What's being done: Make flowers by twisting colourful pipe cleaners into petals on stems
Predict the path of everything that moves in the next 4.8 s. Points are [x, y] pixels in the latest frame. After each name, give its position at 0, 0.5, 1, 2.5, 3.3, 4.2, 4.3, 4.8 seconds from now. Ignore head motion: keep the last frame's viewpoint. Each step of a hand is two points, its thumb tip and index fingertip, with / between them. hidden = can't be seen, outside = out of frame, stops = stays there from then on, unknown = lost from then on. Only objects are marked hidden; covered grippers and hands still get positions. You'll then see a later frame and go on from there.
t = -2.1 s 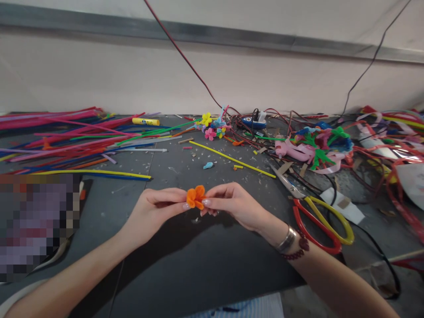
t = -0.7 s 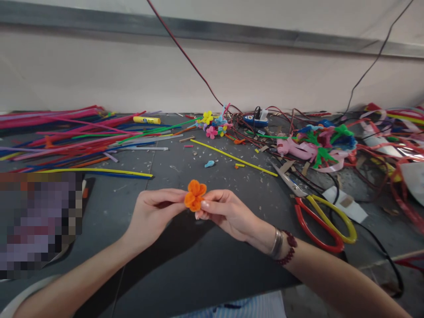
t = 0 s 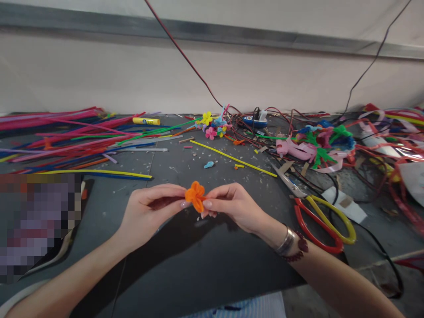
orange pipe cleaner flower: [195, 196] [194, 209] [193, 210] [194, 200] [202, 206] [197, 215] [197, 213] [190, 213]
left hand: [186, 205]/[188, 199] [190, 214]/[187, 212] [191, 216]/[185, 218] [190, 200]/[189, 200] [199, 211]/[198, 220] [193, 206]/[195, 212] [192, 205]/[195, 208] [193, 213]/[203, 203]
right hand: [204, 205]/[201, 208] [204, 210]/[206, 215] [205, 204]/[205, 216] [209, 199]/[197, 189] [207, 206]/[201, 210] [203, 214]/[196, 217] [203, 213]/[197, 217] [202, 211]/[194, 209]

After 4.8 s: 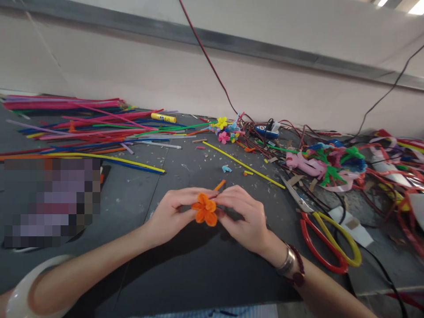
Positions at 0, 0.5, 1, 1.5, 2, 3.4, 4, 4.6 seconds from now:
orange pipe cleaner flower: [205, 209] [210, 212] [211, 213] [213, 222] [211, 208] [211, 201] stops
left hand: [208, 211]/[218, 202] [205, 212]/[214, 217] [203, 212]/[213, 217] [205, 218]/[216, 220] [202, 210]/[210, 213] [203, 206]/[207, 207] [203, 207]/[208, 209] [203, 205]/[208, 203]
right hand: [217, 209]/[212, 206] [217, 209]/[216, 205] [217, 209]/[215, 215] [220, 214]/[218, 220] [220, 217]/[217, 220] [214, 212]/[209, 215] [213, 212]/[207, 223] [219, 203]/[222, 206]

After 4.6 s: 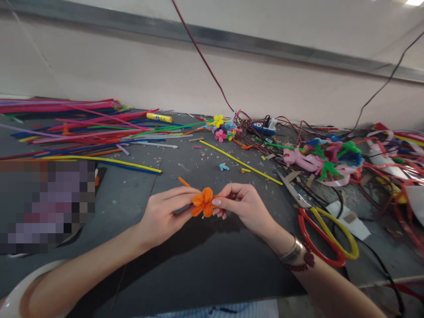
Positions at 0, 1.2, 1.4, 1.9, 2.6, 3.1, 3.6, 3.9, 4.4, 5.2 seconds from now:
orange pipe cleaner flower: [203, 202] [207, 209] [208, 212] [209, 216] [215, 232] [208, 204] [204, 199] [207, 204] [202, 195] [203, 199]
left hand: [198, 204]/[203, 202] [201, 209]/[208, 208] [201, 212]/[210, 213] [203, 214]/[211, 219] [207, 226]/[210, 237] [205, 209]/[204, 213] [204, 208]/[199, 217] [206, 211]/[201, 222] [197, 201]/[201, 204] [198, 204]/[205, 204]
right hand: [214, 202]/[218, 205] [219, 196]/[215, 197] [214, 202]/[214, 205] [214, 201]/[220, 213] [210, 216]/[218, 224] [209, 220]/[212, 206] [212, 215]/[206, 211] [214, 221]/[210, 225] [211, 209]/[208, 211] [216, 197]/[212, 203]

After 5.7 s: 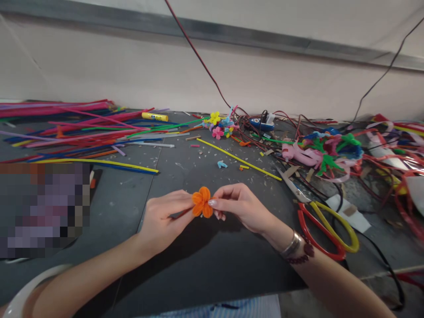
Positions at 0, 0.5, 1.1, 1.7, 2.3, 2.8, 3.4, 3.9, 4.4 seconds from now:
orange pipe cleaner flower: [202, 202] [201, 201] [199, 199] [192, 219] [176, 209] [193, 187] [184, 188] [235, 116] [217, 116]
left hand: [200, 208]/[206, 213] [196, 205]/[202, 206] [195, 205]/[201, 205] [191, 203]/[201, 203] [175, 171]/[179, 167] [194, 200]/[202, 185] [197, 205]/[200, 207] [200, 203]/[203, 181] [200, 204]/[207, 192]
right hand: [210, 203]/[212, 209] [213, 202]/[212, 207] [212, 201]/[210, 206] [208, 202]/[199, 189] [194, 212]/[189, 203] [206, 193]/[203, 199] [198, 207]/[200, 213] [241, 124]/[236, 121] [226, 116]/[222, 114]

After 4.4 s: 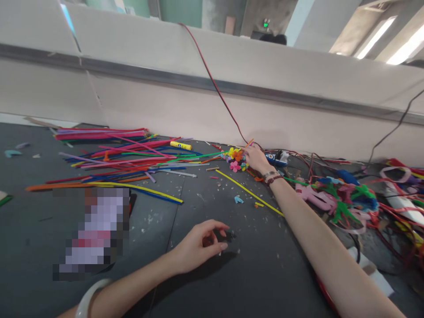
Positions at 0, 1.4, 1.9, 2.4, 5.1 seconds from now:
yellow pipe cleaner: [249, 192] [245, 187] [245, 225] [230, 228] [272, 222]
yellow pipe cleaner: [134, 187] [151, 168] [188, 203] [232, 244] [276, 220]
left hand: [226, 245]/[230, 232] [164, 178]/[163, 177] unknown
right hand: [246, 154]/[241, 151] [271, 201]/[267, 203] [255, 247]/[253, 236] [246, 273]/[245, 276] [288, 250]/[283, 244]

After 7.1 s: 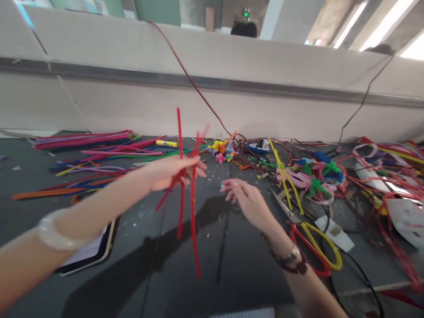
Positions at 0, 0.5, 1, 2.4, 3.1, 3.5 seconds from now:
red pipe cleaner: hidden [212, 242] [209, 226] stops
red pipe cleaner: hidden [218, 243] [228, 250] [173, 249] stops
red pipe cleaner: hidden [203, 220] [203, 199] stops
right hand: [234, 185]/[225, 184] [221, 196]/[219, 199] [230, 191]/[229, 184] [219, 208]/[220, 211] [217, 207]/[213, 206] [220, 207]/[213, 207]

